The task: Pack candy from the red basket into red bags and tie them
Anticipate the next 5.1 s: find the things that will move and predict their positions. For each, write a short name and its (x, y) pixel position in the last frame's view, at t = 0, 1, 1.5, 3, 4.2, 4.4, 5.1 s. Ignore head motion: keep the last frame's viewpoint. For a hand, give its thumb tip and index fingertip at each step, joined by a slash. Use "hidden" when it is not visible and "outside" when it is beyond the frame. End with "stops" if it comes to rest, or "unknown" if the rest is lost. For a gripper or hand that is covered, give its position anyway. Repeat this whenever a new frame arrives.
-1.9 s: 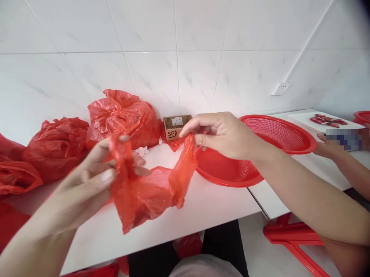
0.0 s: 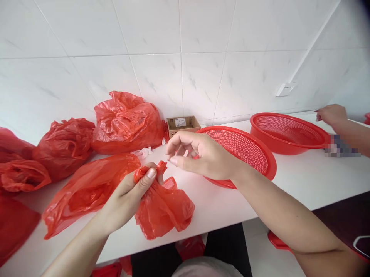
red plastic bag: (163, 206) (174, 202) (176, 183) (184, 212) (193, 197) (189, 192) (188, 199)
left hand: (155, 171)/(158, 188) (157, 177)/(167, 174) (149, 206)/(156, 197) (181, 193)/(182, 186) (188, 181)/(190, 182) (189, 190)/(189, 188) (180, 185)/(180, 180)
right hand: (168, 165)/(168, 163) (167, 179)/(159, 181) (186, 149)/(186, 155) (185, 191)/(185, 194) (197, 171)/(197, 168) (197, 185)/(195, 179) (191, 192)/(189, 193)

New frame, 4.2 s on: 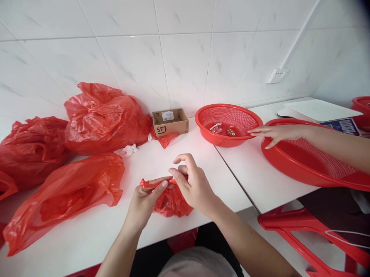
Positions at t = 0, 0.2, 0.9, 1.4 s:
red plastic bag: (171, 200) (167, 194) (166, 201) (170, 213)
left hand: (166, 182)/(170, 182) (167, 191)/(168, 189) (159, 187)/(158, 181) (163, 191)/(167, 187)
right hand: (174, 171)/(175, 168) (176, 185)/(174, 180) (170, 193)/(168, 194) (170, 189)/(168, 190)

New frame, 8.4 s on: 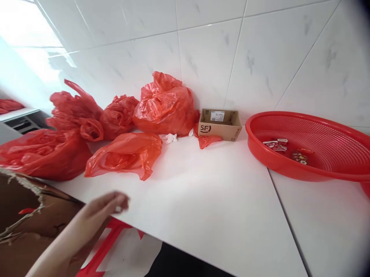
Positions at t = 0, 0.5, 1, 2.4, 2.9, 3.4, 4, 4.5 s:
red plastic bag: (119, 160) (122, 164) (144, 174) (237, 195) (231, 189) (230, 202) outside (225, 225)
red and white candy packet: (276, 145) (276, 145) (276, 145) (276, 145) (276, 145) (276, 145) (267, 154) (267, 159)
left hand: (123, 199)/(126, 204) (131, 161)/(127, 165) (127, 169)/(136, 170) (189, 175)/(190, 173) (190, 177)/(200, 170) (187, 191)/(192, 178) (197, 209)/(201, 200) (180, 182)/(182, 173)

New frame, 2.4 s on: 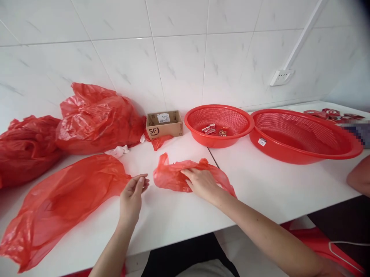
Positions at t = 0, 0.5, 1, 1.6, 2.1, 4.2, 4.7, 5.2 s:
red plastic bag: (188, 176) (184, 174) (179, 183) (200, 227) (180, 203) hidden hidden hidden
red and white candy packet: (209, 129) (209, 129) (209, 129) (205, 139) (207, 142) (192, 201) stops
bunch of red and orange candies: hidden hidden hidden hidden hidden (214, 142) (207, 133) (198, 137)
left hand: (143, 179)/(146, 177) (149, 181)/(157, 171) (140, 192)/(146, 180) (152, 203)/(158, 195) (133, 188)/(136, 180) unknown
right hand: (191, 178)/(181, 174) (197, 183)/(187, 167) (216, 144)/(212, 137) (205, 144)/(203, 131) (211, 148)/(206, 145) (215, 150)/(210, 141) (209, 140)/(202, 136) (199, 148)/(192, 137)

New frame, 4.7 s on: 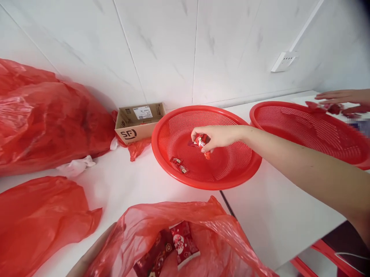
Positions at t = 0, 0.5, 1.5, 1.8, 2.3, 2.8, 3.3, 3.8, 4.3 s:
bunch of red and orange candies: (202, 144) (193, 184) (179, 247) outside outside outside outside hidden hidden
small red and gold candies: (179, 165) hidden hidden hidden hidden (173, 182) outside hidden hidden
right hand: (204, 152)/(195, 144) (195, 197)/(179, 168) (180, 247)/(167, 225) outside/(152, 237) unknown

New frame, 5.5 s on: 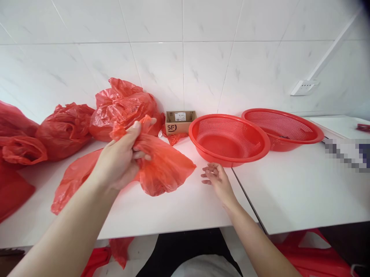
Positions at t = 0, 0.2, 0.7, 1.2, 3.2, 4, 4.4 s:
red plastic bag: (158, 172) (154, 171) (159, 163) (152, 165) (169, 191) (176, 184) (174, 187)
right hand: (205, 169)/(207, 168) (193, 190)/(192, 184) (173, 204)/(172, 213) (166, 183)/(164, 187) (177, 161)/(172, 149) (198, 134)/(200, 146) (196, 146)/(194, 157)

